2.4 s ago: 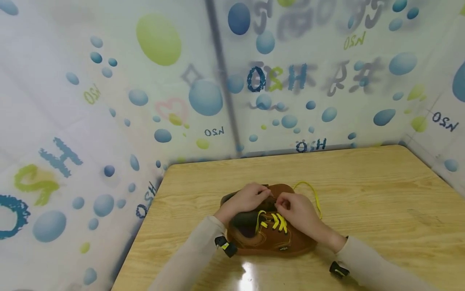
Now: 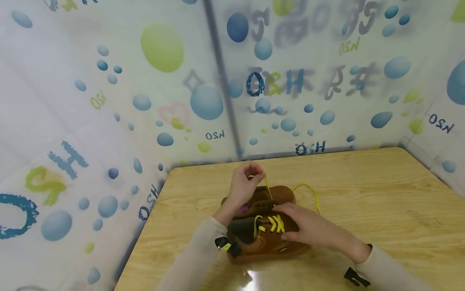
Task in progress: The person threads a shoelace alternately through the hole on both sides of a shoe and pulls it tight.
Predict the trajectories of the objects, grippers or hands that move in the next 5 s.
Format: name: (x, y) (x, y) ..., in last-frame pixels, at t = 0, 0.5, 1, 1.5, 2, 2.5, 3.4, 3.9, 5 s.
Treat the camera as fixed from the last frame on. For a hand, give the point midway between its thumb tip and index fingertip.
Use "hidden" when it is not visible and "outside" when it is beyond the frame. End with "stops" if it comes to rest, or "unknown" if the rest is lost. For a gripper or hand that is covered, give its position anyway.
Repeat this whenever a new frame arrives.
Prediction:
yellow shoelace: (272, 197) (260, 191) (243, 183) (250, 219) (251, 212) (252, 210) (252, 210) (253, 210) (259, 174)
right hand: (273, 221) (276, 198) (276, 197) (271, 186) (266, 183) (266, 183) (270, 185) (270, 189) (268, 190)

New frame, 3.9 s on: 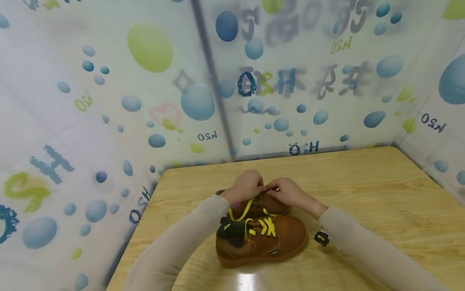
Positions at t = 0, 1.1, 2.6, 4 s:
yellow shoelace: (245, 212) (245, 178) (251, 182) (247, 203)
left hand: (260, 190) (215, 126) (255, 205) (240, 203)
right hand: (262, 191) (260, 192) (253, 203) (248, 207)

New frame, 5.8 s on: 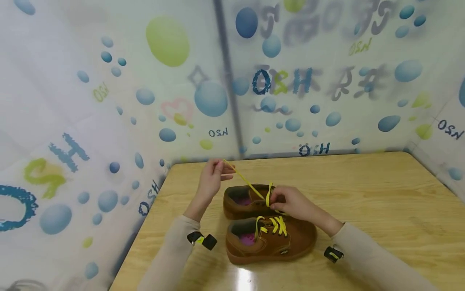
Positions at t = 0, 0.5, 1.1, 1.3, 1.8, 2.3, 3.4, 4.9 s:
yellow shoelace: (256, 191) (268, 197) (270, 195) (270, 195) (271, 195) (271, 196) (284, 192) (276, 195)
left hand: (226, 167) (232, 173) (234, 188) (229, 186) (241, 182) (239, 192) (245, 191) (270, 197)
right hand: (267, 207) (269, 205) (272, 203) (271, 203) (273, 206) (280, 201) (318, 167) (278, 199)

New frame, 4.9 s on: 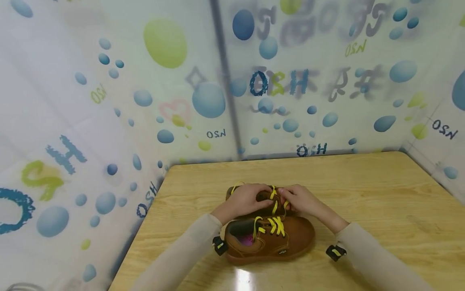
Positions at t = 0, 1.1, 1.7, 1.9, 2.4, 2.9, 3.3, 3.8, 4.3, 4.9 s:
left hand: (268, 197) (267, 178) (260, 197) (261, 194) (257, 201) (243, 201) (239, 187) (249, 189) (258, 190) (259, 186)
right hand: (276, 199) (276, 199) (283, 210) (290, 209) (280, 199) (279, 196) (283, 194) (279, 170) (266, 182) (262, 184)

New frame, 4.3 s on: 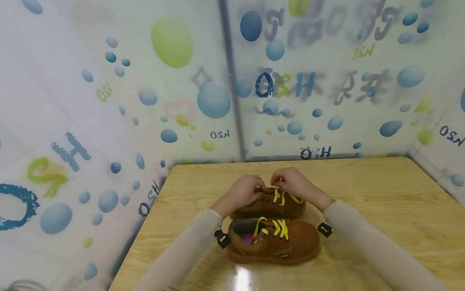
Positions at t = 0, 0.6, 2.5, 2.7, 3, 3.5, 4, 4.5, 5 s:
yellow shoelace: (280, 196) (281, 197) (276, 195) (274, 195) (274, 196) (275, 196) (275, 196) (267, 192) (264, 194)
left hand: (261, 192) (262, 188) (245, 199) (243, 197) (245, 200) (251, 183) (259, 185) (259, 195) (258, 192)
right hand: (270, 184) (266, 186) (275, 194) (277, 195) (276, 196) (276, 196) (274, 194) (266, 201) (267, 201)

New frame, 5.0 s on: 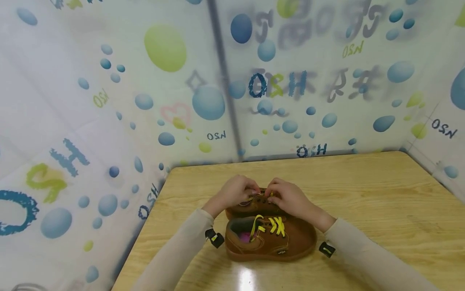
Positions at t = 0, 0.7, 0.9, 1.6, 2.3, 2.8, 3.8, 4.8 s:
yellow shoelace: (260, 192) (230, 195) (231, 196) (232, 196) (231, 196) (230, 194) (264, 194) (251, 193)
left hand: (254, 191) (262, 199) (263, 200) (262, 199) (264, 202) (263, 199) (259, 198) (225, 178)

